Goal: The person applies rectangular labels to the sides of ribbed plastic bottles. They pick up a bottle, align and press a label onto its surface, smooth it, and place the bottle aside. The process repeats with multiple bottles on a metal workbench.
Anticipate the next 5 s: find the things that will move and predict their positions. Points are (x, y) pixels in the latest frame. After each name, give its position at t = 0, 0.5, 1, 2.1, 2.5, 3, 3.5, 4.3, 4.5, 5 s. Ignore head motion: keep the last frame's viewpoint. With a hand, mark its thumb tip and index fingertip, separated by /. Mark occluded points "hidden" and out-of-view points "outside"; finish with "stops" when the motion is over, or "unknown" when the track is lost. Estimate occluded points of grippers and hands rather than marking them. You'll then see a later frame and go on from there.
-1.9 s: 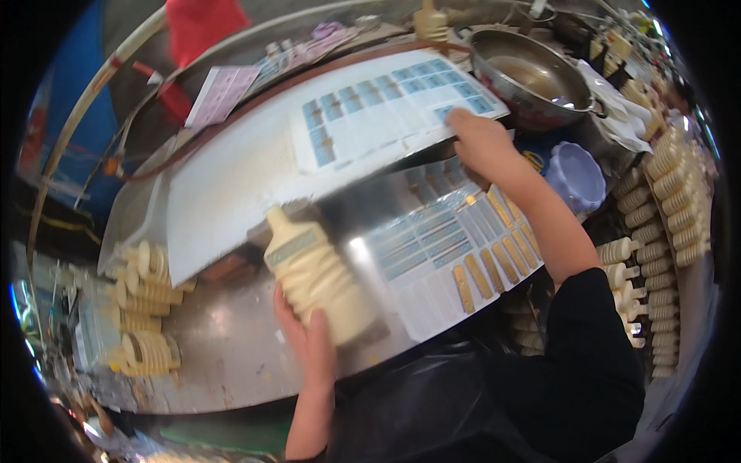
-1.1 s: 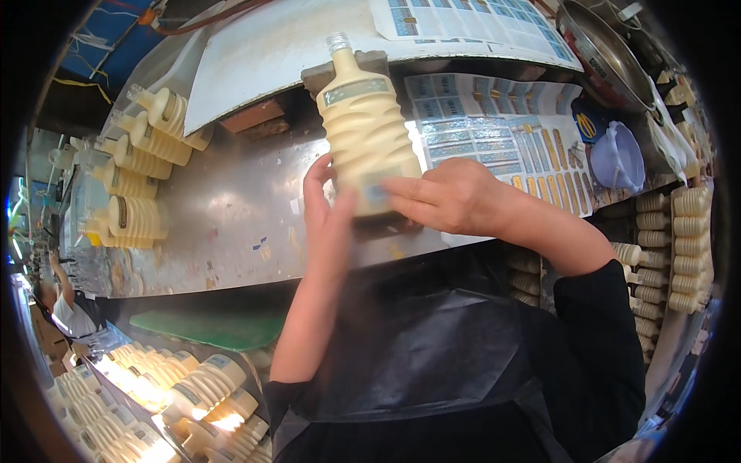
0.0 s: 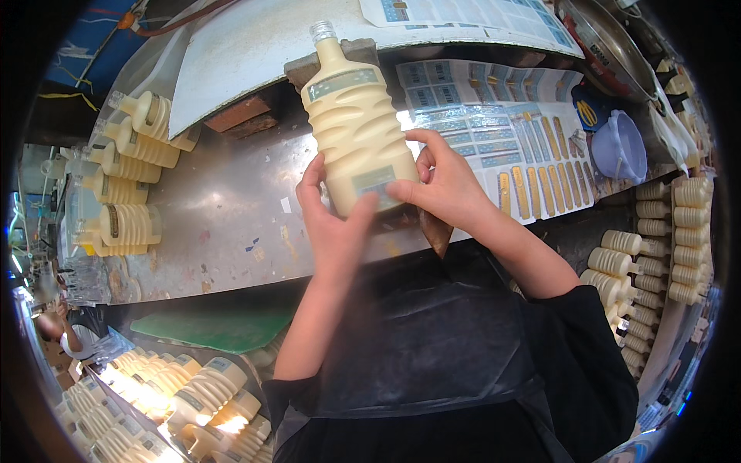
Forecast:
flat brown scraper: (437, 230) (434, 230) (432, 230) (413, 150) (413, 155) (413, 162) (386, 198) (394, 160) (387, 186) (388, 206)
left hand: (371, 195)/(321, 160) (364, 193)/(322, 157) (370, 190)/(320, 157) (384, 197)/(319, 156) (317, 188)/(313, 163) (356, 174)/(314, 151) (346, 172)/(321, 152) (293, 104)/(297, 94) (316, 70)/(318, 57) (323, 32)/(313, 27)
right hand: (391, 191)/(407, 140) (392, 185)/(401, 141) (391, 182)/(398, 143) (412, 154)/(409, 132) (383, 237)/(372, 233) (423, 166)/(430, 134) (416, 199)/(395, 199) (410, 168)/(401, 152) (417, 193)/(406, 187) (419, 219)/(400, 207)

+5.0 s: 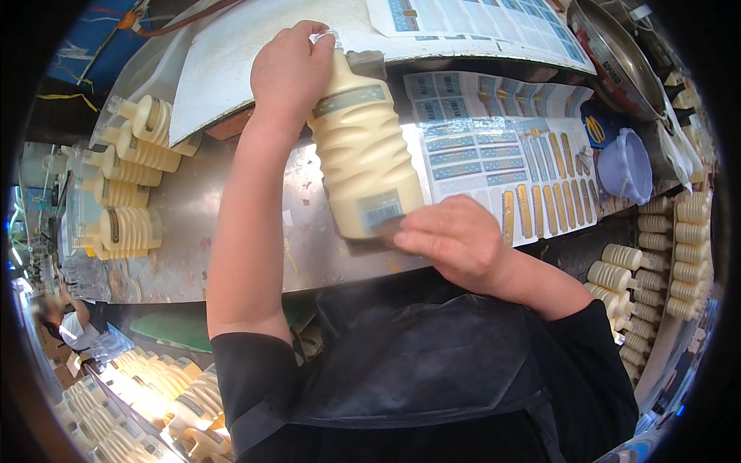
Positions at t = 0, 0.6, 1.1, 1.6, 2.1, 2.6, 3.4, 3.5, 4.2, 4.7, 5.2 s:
cream ribbed bottle with blue band: (364, 156) (348, 157) (200, 227) (143, 202) stops
cream ribbed bottle: hidden hidden hidden hidden (601, 304) (596, 302) (568, 288) (564, 282) (360, 146) (359, 153) (349, 151)
flat brown scraper: (391, 229) (379, 244) (478, 171) (611, 244) hidden hidden (639, 338) (642, 330) (427, 217) (523, 266) hidden
blue barcode label: (380, 211) (397, 213) (253, 250) hidden hidden hidden hidden hidden hidden hidden hidden
left hand: (328, 40)/(319, 33) (268, 72)/(256, 83) (116, 206)/(117, 220) (101, 196)/(96, 202) (90, 173)/(77, 180) (192, 96)/(191, 88) (510, 286)/(541, 193) (513, 301)/(541, 202) (367, 161)/(316, 118) (359, 166)/(309, 125) (346, 164)/(292, 133)
right hand: (421, 242)/(403, 233) (405, 264)/(383, 263) (487, 166)/(481, 138) (624, 198)/(606, 203) (626, 312)/(633, 321) (624, 300)/(623, 309) (633, 296)/(636, 284) (635, 279)/(637, 264) (382, 164)/(392, 126) (511, 223)/(510, 210) (507, 256)/(512, 234)

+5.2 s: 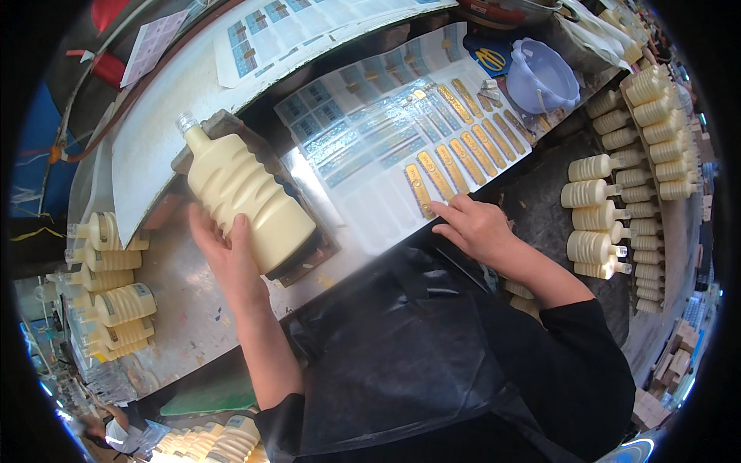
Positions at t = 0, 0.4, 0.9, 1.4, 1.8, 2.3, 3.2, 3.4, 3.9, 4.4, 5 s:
flat brown scraper: hidden hidden hidden (428, 253) (390, 281) (437, 249) (449, 255) (452, 256) (377, 240) (290, 183) (291, 186)
narrow blue strip label: hidden hidden (392, 195) (363, 209) (314, 201) (361, 189) (367, 207) stops
gold strip label: (419, 191) (419, 191) (419, 191) (419, 191) (419, 191) (419, 191) (421, 200) (403, 208) (289, 210) (216, 163) (223, 165)
left hand: (239, 214)/(198, 205) (248, 219)/(205, 206) (250, 221)/(206, 208) (335, 238)/(313, 220) (315, 220)/(300, 212) (321, 228)/(313, 218) (381, 241)/(392, 220) (390, 232)/(385, 213) (274, 209)/(266, 210) (198, 183)/(199, 192) (211, 169)/(202, 170)
right hand: (441, 227)/(435, 204) (407, 187)/(397, 164) (399, 243)/(391, 218) (380, 217)/(364, 213) (340, 225)/(315, 208) (390, 199)/(365, 181) (433, 226)/(433, 218) (418, 218)/(400, 210) (316, 204)/(309, 197) (234, 146)/(247, 148) (237, 149)/(250, 153)

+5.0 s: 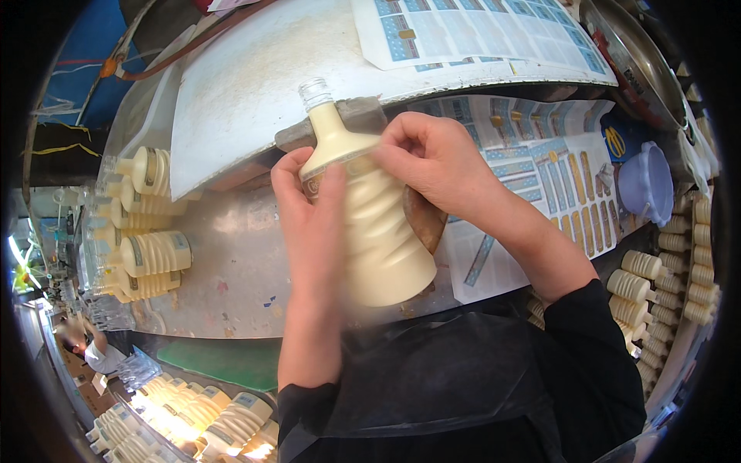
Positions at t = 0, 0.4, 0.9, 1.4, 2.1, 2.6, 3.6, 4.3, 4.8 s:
flat brown scraper: (426, 220) (427, 217) (438, 204) (433, 218) (427, 218) (436, 214) (392, 154) (414, 207) (400, 219)
left hand: (334, 163)/(312, 152) (339, 169)/(311, 150) (335, 168)/(312, 149) (322, 163)/(313, 149) (331, 162)/(317, 151) (334, 161)/(317, 151) (306, 164)/(320, 149) (284, 169)/(327, 146) (309, 162)/(334, 147)
right hand: (374, 151)/(385, 158) (376, 151)/(385, 156) (386, 142)/(384, 137) (376, 144)/(363, 135) (373, 148)/(361, 137) (373, 145)/(362, 136) (402, 140)/(393, 117) (371, 146)/(384, 137) (347, 159)/(375, 133)

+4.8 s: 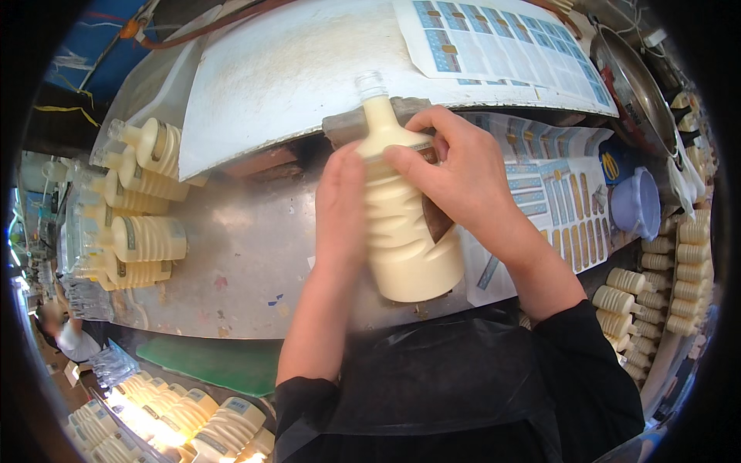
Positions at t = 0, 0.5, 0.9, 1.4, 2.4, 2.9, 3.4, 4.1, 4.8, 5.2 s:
cream ribbed bottle: (402, 214) (402, 214) (405, 216) (405, 217) (402, 217) (404, 213) (415, 221) (418, 221) (410, 233) (413, 213)
flat brown scraper: (437, 218) (448, 210) (446, 213) (439, 216) (399, 116) (420, 109) (402, 108) (400, 113) (360, 99) (413, 107)
gold strip label: (382, 166) (388, 164) (387, 167) (383, 165) (384, 167) (389, 166) (397, 164) stops
left hand: (347, 154)/(369, 144) (327, 159)/(369, 141) (360, 163)/(366, 143) (355, 154)/(370, 146) (345, 154)/(364, 141) (321, 164)/(364, 138) (332, 161)/(373, 132) (366, 159)/(368, 139) (340, 160)/(375, 140) (363, 158)/(371, 148)
right hand: (395, 154)/(418, 134) (403, 151)/(416, 135) (399, 154)/(416, 137) (396, 155)/(418, 137) (412, 112)/(412, 81) (431, 101)/(426, 70) (410, 102)/(406, 66) (410, 109)/(404, 75) (369, 124)/(368, 81) (420, 105)/(419, 69)

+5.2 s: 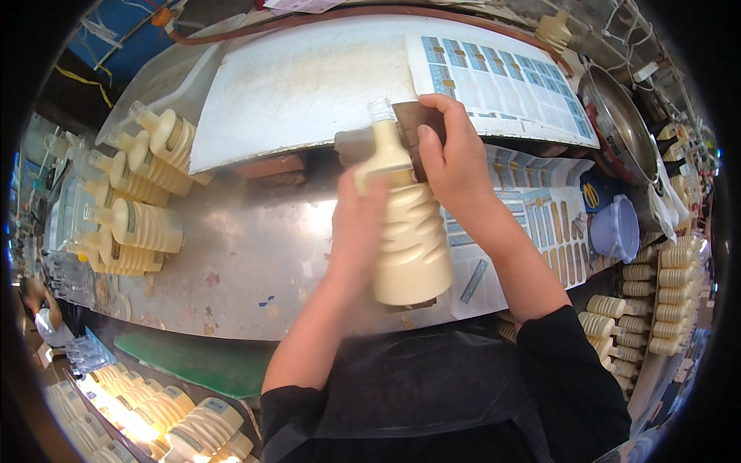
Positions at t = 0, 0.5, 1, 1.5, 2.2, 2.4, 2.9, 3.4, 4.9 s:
cream ribbed bottle: (405, 226) (396, 221) (399, 224) (393, 216) (394, 216) stops
flat brown scraper: (415, 131) (428, 133) (397, 174) (405, 151) (476, 186) (489, 194) (487, 245) (480, 297) (463, 310)
gold strip label: (394, 177) (385, 179) (378, 176) (371, 174) (386, 173) (386, 168) (391, 161) stops
blue label with gold emblem: (443, 81) (443, 81) (443, 81) (443, 81) (468, 108) (471, 124) (407, 282) (414, 274) (410, 274)
left hand: (367, 172)/(372, 166) (355, 189)/(341, 164) (399, 226)/(358, 180) (396, 254)/(353, 211) (398, 263)/(347, 216) (384, 267)/(345, 227) (381, 262)/(351, 227) (384, 261)/(353, 229) (369, 263)/(356, 228)
right hand: (421, 129)/(423, 99) (436, 138)/(442, 110) (413, 191)/(410, 177) (426, 153)/(415, 138) (469, 143)/(467, 126) (472, 147)/(469, 136) (449, 291)/(443, 291) (459, 269)/(449, 254) (438, 257)/(427, 238)

